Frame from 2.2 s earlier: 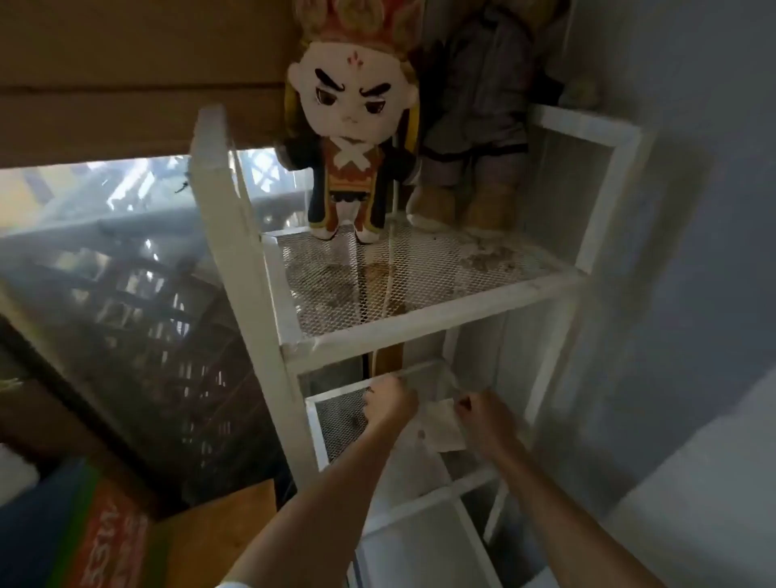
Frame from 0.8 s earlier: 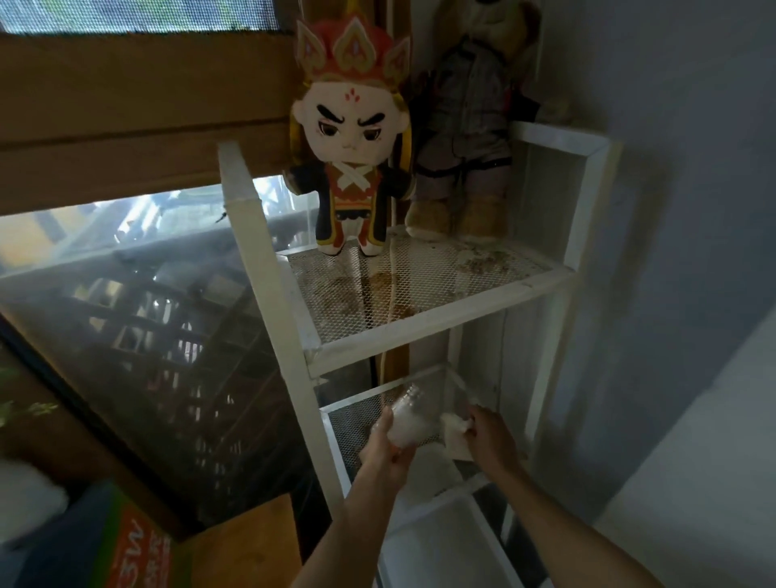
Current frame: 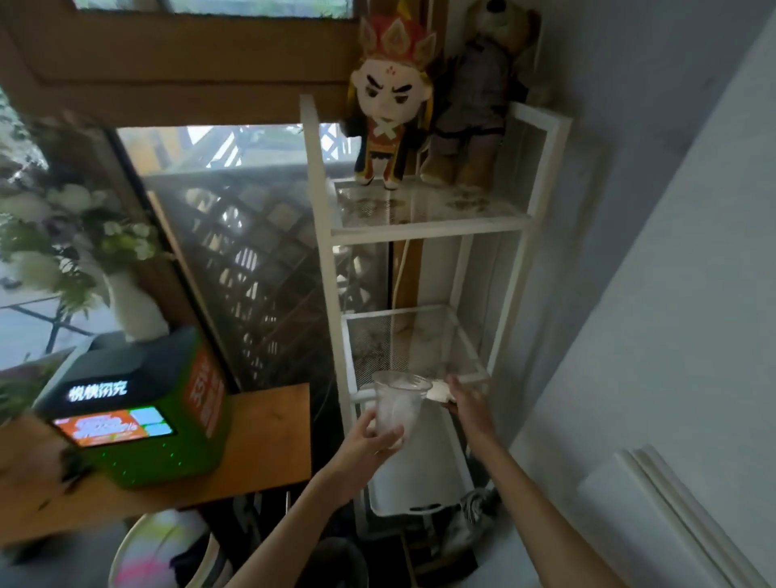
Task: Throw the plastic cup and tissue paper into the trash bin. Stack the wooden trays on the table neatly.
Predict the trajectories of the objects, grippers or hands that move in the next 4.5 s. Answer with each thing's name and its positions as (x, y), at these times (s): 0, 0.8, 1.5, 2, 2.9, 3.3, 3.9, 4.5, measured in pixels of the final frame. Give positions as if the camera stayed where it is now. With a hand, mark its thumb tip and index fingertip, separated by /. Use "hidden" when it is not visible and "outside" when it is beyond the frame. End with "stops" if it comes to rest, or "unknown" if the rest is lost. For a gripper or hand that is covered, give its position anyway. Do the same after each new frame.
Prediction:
clear plastic cup: (398, 406) (209, 568) outside outside hidden hidden hidden hidden
white tissue paper: (439, 392) (321, 544) (337, 580) (329, 578) hidden hidden hidden hidden
left hand: (403, 436)/(398, 419) outside/(195, 566) outside outside outside outside unknown
right hand: (449, 381)/(441, 386) (312, 558)/(308, 546) (340, 584)/(336, 577) (332, 582)/(330, 580) outside/(290, 554) outside outside unknown

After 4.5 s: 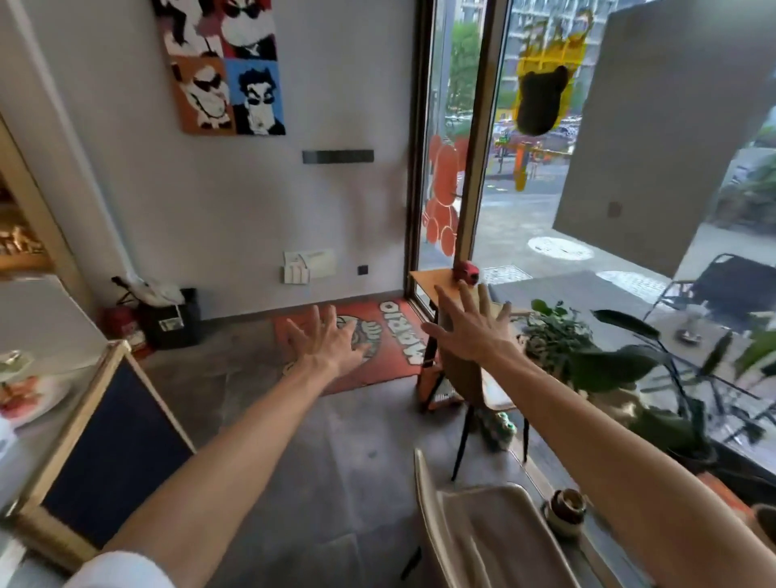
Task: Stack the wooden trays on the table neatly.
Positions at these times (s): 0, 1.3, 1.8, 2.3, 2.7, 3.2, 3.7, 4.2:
square wooden tray: (470, 317) (470, 317) (470, 317) (470, 317) (470, 317) (468, 317) (456, 297) (442, 294)
left hand: (369, 343)/(353, 317) (399, 246)/(402, 242) (427, 254)/(429, 254) (456, 270)/(454, 275) (466, 282)/(462, 286) (464, 300)/(461, 307) (450, 286)/(449, 289) (435, 282)/(435, 285)
right hand: (424, 325)/(439, 284) (446, 256)/(464, 249) (462, 264)/(470, 271) (477, 288)/(483, 299) (489, 310)/(490, 316) (480, 319)/(483, 329) (463, 298)/(469, 304) (447, 294)/(454, 301)

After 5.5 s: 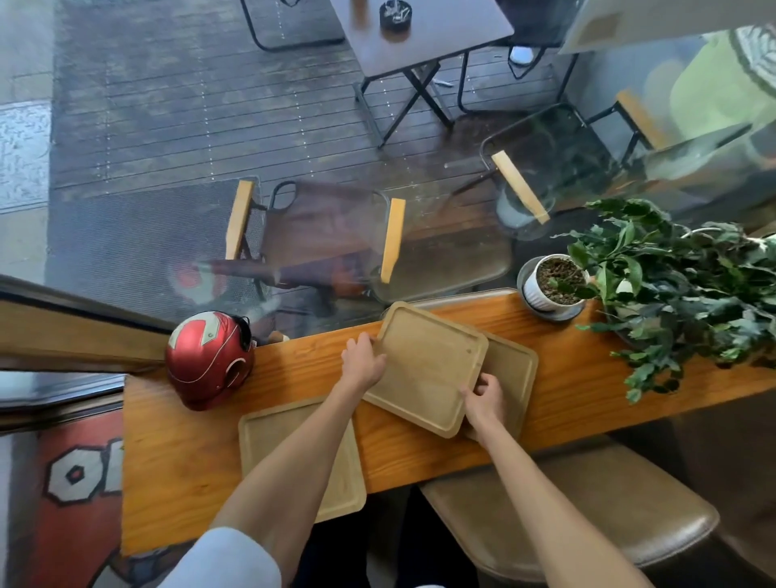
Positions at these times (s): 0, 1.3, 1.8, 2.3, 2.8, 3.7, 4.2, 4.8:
square wooden tray: (297, 461) (297, 461) (297, 461) hidden hidden hidden (338, 413) (341, 443)
square wooden tray: (424, 367) (478, 386) (415, 408) (290, 480) (293, 470) (314, 418) (333, 445) (337, 475)
square wooden tray: (509, 379) (474, 442) hidden hidden hidden hidden (339, 425) (343, 455)
left hand: (385, 354)/(375, 342) (446, 374)/(425, 364) (367, 400)/(346, 384) (256, 488)/(228, 476) (261, 477)/(241, 465) (273, 431)/(249, 410) (286, 461)/(272, 432) (294, 494)/(278, 436)
right hand: (461, 387)/(478, 376) (522, 399)/(527, 388) (465, 411)/(462, 393) (345, 473)/(349, 443) (350, 465)/(353, 436) (349, 416)/(362, 386) (381, 445)/(377, 411) (374, 482)/(397, 410)

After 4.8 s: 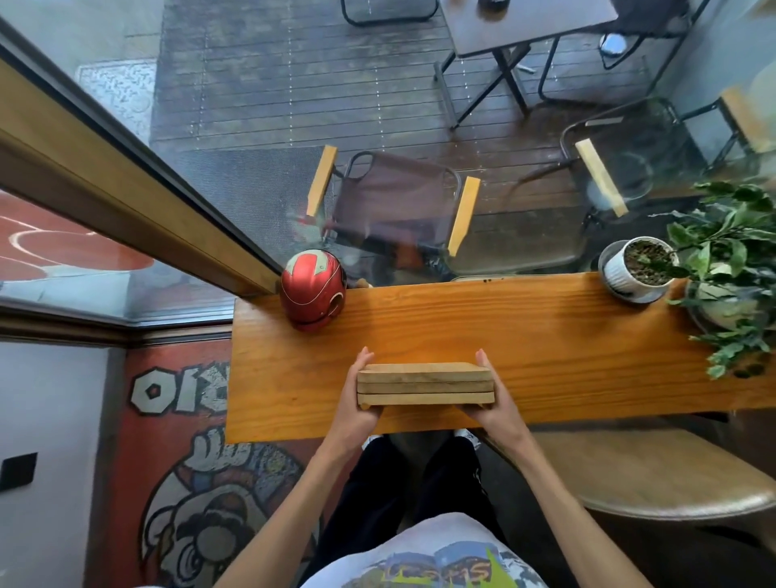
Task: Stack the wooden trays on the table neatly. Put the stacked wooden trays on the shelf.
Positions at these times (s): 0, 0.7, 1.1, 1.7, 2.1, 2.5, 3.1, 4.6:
square wooden tray: (426, 398) (425, 393) (425, 385) (429, 382) (427, 384) (428, 382) (425, 366) outside
left hand: (386, 408)/(377, 358) (379, 406)/(380, 369) (384, 397)/(378, 362) (398, 374)/(383, 371) (393, 374)/(365, 368) (403, 381)/(376, 391) (390, 356)/(373, 373) unknown
right hand: (455, 410)/(479, 355) (453, 405)/(485, 350) (463, 389)/(470, 353) (464, 375)/(470, 376) (472, 363)/(484, 364) (468, 376)/(478, 379) (469, 345)/(464, 376) unknown

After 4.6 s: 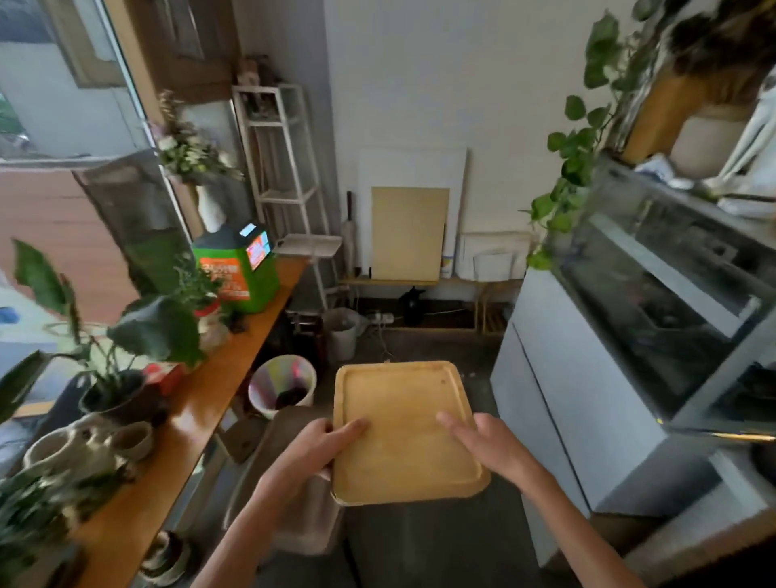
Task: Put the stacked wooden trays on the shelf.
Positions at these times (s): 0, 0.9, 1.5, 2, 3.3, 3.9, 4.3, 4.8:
square wooden tray: (404, 432) (416, 227) (363, 190) (346, 180) (290, 182) stops
left hand: (370, 418)/(352, 428) (400, 222)/(386, 238) (356, 184)/(340, 193) (334, 178)/(325, 187) (289, 182)/(281, 187) (295, 185)/(281, 192) (293, 184)/(282, 189) (291, 184)/(280, 183)
right hand: (439, 413)/(450, 436) (429, 213)/(433, 227) (371, 181)/(377, 191) (350, 172)/(357, 177) (292, 173)/(294, 181) (294, 176)/(295, 183) (297, 169)/(293, 177) (297, 178)/(292, 176)

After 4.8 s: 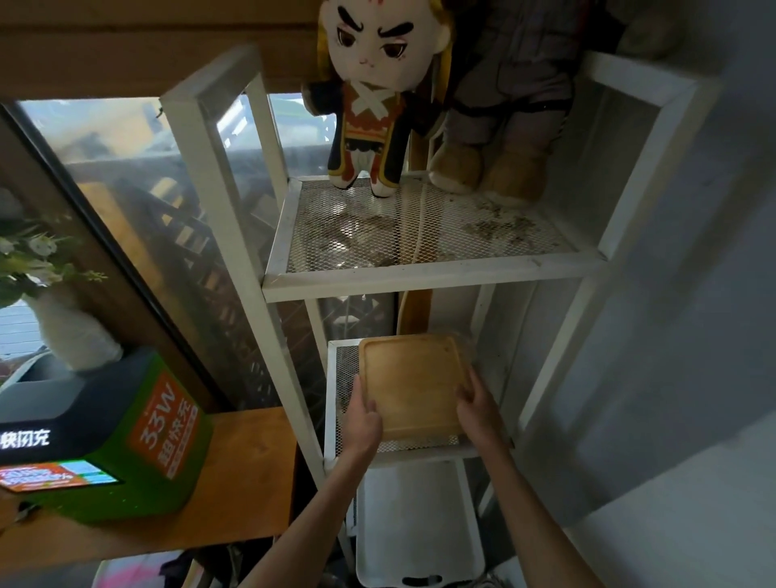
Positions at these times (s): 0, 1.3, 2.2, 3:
left hand: (372, 398)/(357, 367) (380, 412)/(381, 392) (382, 434)/(357, 383) (377, 399)/(372, 388)
right hand: (455, 384)/(468, 361) (443, 429)/(468, 363) (447, 435)/(470, 371) (457, 379)/(456, 373)

